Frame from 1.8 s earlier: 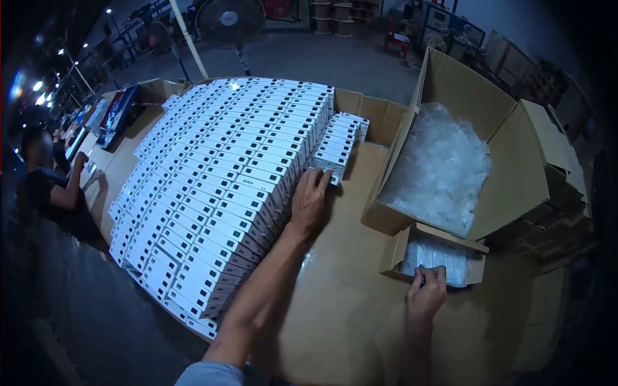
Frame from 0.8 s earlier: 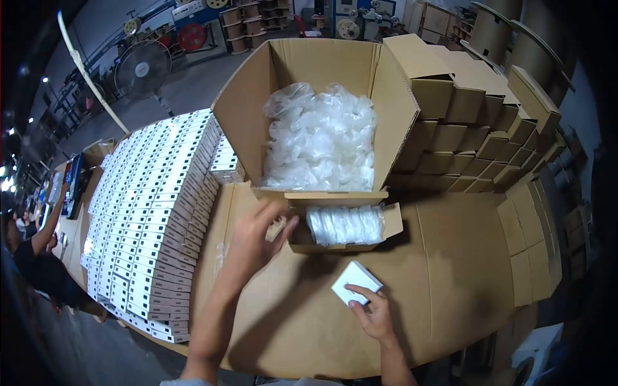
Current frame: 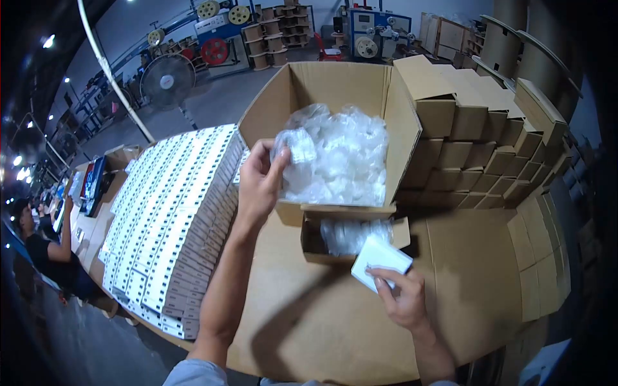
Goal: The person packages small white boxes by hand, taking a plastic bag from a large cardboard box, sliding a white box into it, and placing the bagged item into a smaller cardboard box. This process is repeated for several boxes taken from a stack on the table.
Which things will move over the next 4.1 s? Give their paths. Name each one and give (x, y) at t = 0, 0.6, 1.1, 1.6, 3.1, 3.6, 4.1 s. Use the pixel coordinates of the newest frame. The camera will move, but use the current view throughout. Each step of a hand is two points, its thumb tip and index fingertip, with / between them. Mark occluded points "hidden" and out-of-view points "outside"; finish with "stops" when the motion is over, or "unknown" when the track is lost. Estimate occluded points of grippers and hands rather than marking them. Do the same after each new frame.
small white box: (381, 265) (324, 312) (328, 322) (336, 321) (332, 340) (332, 335) (333, 334)
clear plastic bag: (295, 148) (300, 312) (305, 318) (305, 320) (305, 340) (303, 336) (306, 332)
left hand: (287, 151)/(289, 151) (281, 300)/(282, 295) (300, 326)/(301, 322) (298, 320)/(289, 310) (310, 317)/(316, 312) (307, 319)/(312, 310) (301, 312)/(300, 301)
right hand: (380, 281)/(371, 272) (319, 319)/(323, 320) (324, 329)/(327, 331) (317, 337)/(329, 329) (323, 347)/(328, 346) (324, 342)/(329, 340) (323, 340)/(330, 340)

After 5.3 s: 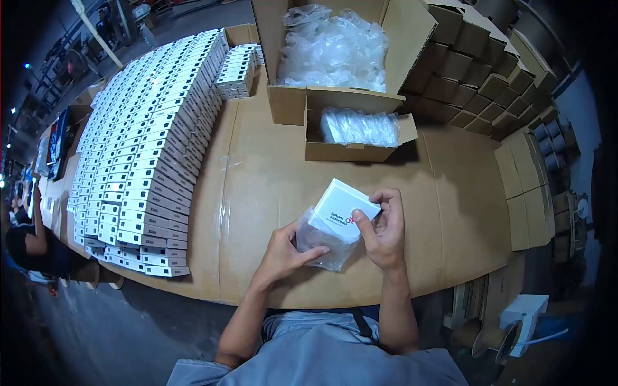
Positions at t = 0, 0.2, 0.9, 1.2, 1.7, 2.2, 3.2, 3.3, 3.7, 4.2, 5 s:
small white box: (344, 211) (341, 217) (314, 211) (317, 222) (321, 222) (321, 230) (323, 231) (324, 230) (326, 229) (343, 148) (327, 121)
clear plastic bag: (325, 242) (326, 245) (316, 237) (317, 224) (322, 220) (321, 229) (322, 228) (322, 229) (322, 230) (341, 144) (326, 118)
left hand: (326, 251)/(319, 225) (327, 250)/(321, 222) (297, 218)/(305, 212) (285, 215)/(296, 195) (282, 213)/(299, 194) (307, 225)/(313, 218) (296, 211)/(314, 214) (298, 213)/(313, 211) (317, 239)/(319, 225) (271, 179)/(266, 156) (235, 98)/(228, 78)
right hand: (355, 213)/(369, 200) (350, 211)/(362, 198) (343, 223)/(344, 213) (350, 216)/(350, 211) (329, 231)/(336, 210) (334, 236)/(333, 223) (336, 241)/(333, 221) (338, 240)/(335, 219) (342, 238)/(340, 221) (356, 168)/(365, 159) (325, 136)/(327, 126)

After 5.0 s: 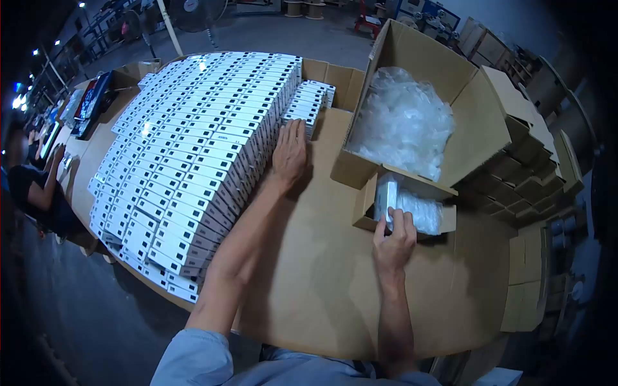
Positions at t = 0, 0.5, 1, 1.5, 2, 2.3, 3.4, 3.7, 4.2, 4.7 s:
small white box: (295, 124) (297, 123) (305, 201) (405, 286) (418, 273) (448, 248) (372, 293) (384, 285) (396, 285) (386, 298)
clear plastic bag: hidden hidden hidden hidden (401, 88) (416, 90) (353, 284) (352, 285) (371, 294) (368, 303)
left hand: (302, 144)/(301, 121) (301, 143)/(302, 121) (305, 223)/(307, 212) (404, 222)/(408, 203) (390, 101)/(385, 93) (399, 86)/(399, 83) (340, 263)/(344, 264) (352, 289)/(350, 275) (345, 301)/(350, 293) (372, 282)/(367, 284)
right hand: (385, 218)/(390, 210) (381, 222)/(386, 210) (335, 279)/(350, 244) (402, 291)/(398, 286) (414, 282)/(411, 275) (441, 263)/(437, 257) (361, 297)/(364, 294) (369, 291)/(372, 290) (389, 288)/(386, 289) (373, 305)/(378, 305)

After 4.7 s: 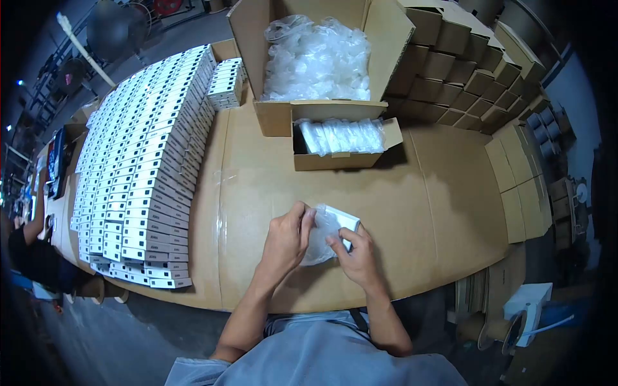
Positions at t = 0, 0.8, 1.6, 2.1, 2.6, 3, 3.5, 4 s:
small white box: (338, 228) (337, 247) (353, 190) (324, 210) (314, 222) (303, 213) (305, 228) (314, 228)
clear plastic bag: (320, 237) (311, 247) (319, 249) (309, 247) (314, 255) (304, 241) (305, 228) (313, 225)
left hand: (312, 213)/(310, 217) (304, 224)/(298, 198) (316, 256)/(307, 238) (309, 250)/(300, 234) (296, 237)/(300, 231) (280, 221)/(290, 219) (272, 218)/(284, 206) (300, 237)/(296, 221)
right hand: (328, 239)/(336, 239) (330, 254)/(338, 256) (361, 200)/(383, 173) (332, 211)/(346, 194) (321, 211)/(326, 200) (331, 224)/(331, 211) (337, 219)/(335, 218) (337, 217)/(336, 215)

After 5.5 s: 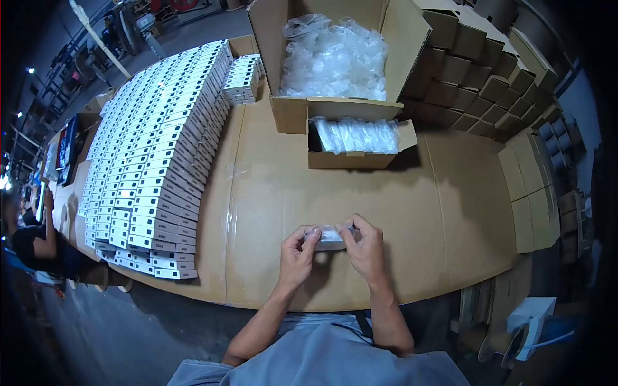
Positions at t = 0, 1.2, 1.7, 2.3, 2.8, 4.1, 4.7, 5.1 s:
small white box: (329, 239) (328, 237) (321, 206) (320, 127) (315, 132) stops
clear plastic bag: (329, 236) (327, 237) (320, 205) (319, 125) (314, 130) stops
small white box: hidden hidden hidden (232, 91) (231, 88) (359, 190) (415, 184) (408, 161)
clear plastic bag: hidden hidden hidden hidden hidden hidden (327, 61) (312, 78)
left hand: (317, 230)/(323, 232) (322, 245)/(324, 230) (293, 209)/(289, 184) (247, 111)/(240, 97) (242, 100)/(234, 82) (316, 197)/(315, 170) (327, 62)/(321, 58) (312, 81)/(311, 71)
right hand: (338, 225)/(341, 227) (333, 248)/(331, 230) (340, 212)/(340, 196) (315, 134)/(320, 124) (306, 161)/(312, 137) (363, 196)/(353, 194) (411, 198)/(406, 186) (394, 187)/(396, 165)

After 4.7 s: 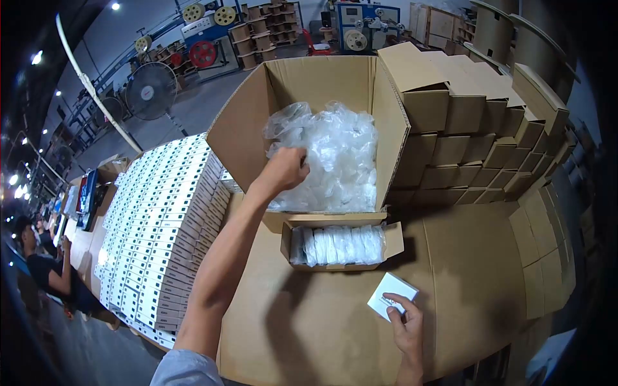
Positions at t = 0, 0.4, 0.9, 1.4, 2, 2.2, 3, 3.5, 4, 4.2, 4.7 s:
small white box: (393, 297) (368, 296) (307, 330) (299, 340) (306, 346) (322, 340) (329, 339) (313, 344) (295, 341) (290, 337) (293, 323)
clear plastic bag: (307, 166) (270, 216) (288, 332) (282, 337) (288, 347) (303, 329) (295, 339) (301, 351) (300, 352) (291, 350) (290, 349)
left hand: (306, 167)/(301, 162) (269, 221)/(270, 206) (287, 329)/(291, 324) (276, 318)/(281, 325) (281, 326)/(287, 328) (265, 318)/(275, 307) (296, 350)/(288, 332) (300, 358)/(290, 344) (303, 359)/(296, 333) (299, 352)/(294, 328) (272, 326)/(286, 322)
right hand: (389, 309)/(385, 297) (353, 319)/(358, 298) (297, 341)/(303, 336) (287, 351)/(296, 343) (293, 355)/(301, 347) (308, 339)/(318, 343) (326, 343)/(327, 340) (324, 345)/(338, 325) (301, 347)/(297, 338) (290, 359)/(291, 332) (301, 358)/(314, 324)

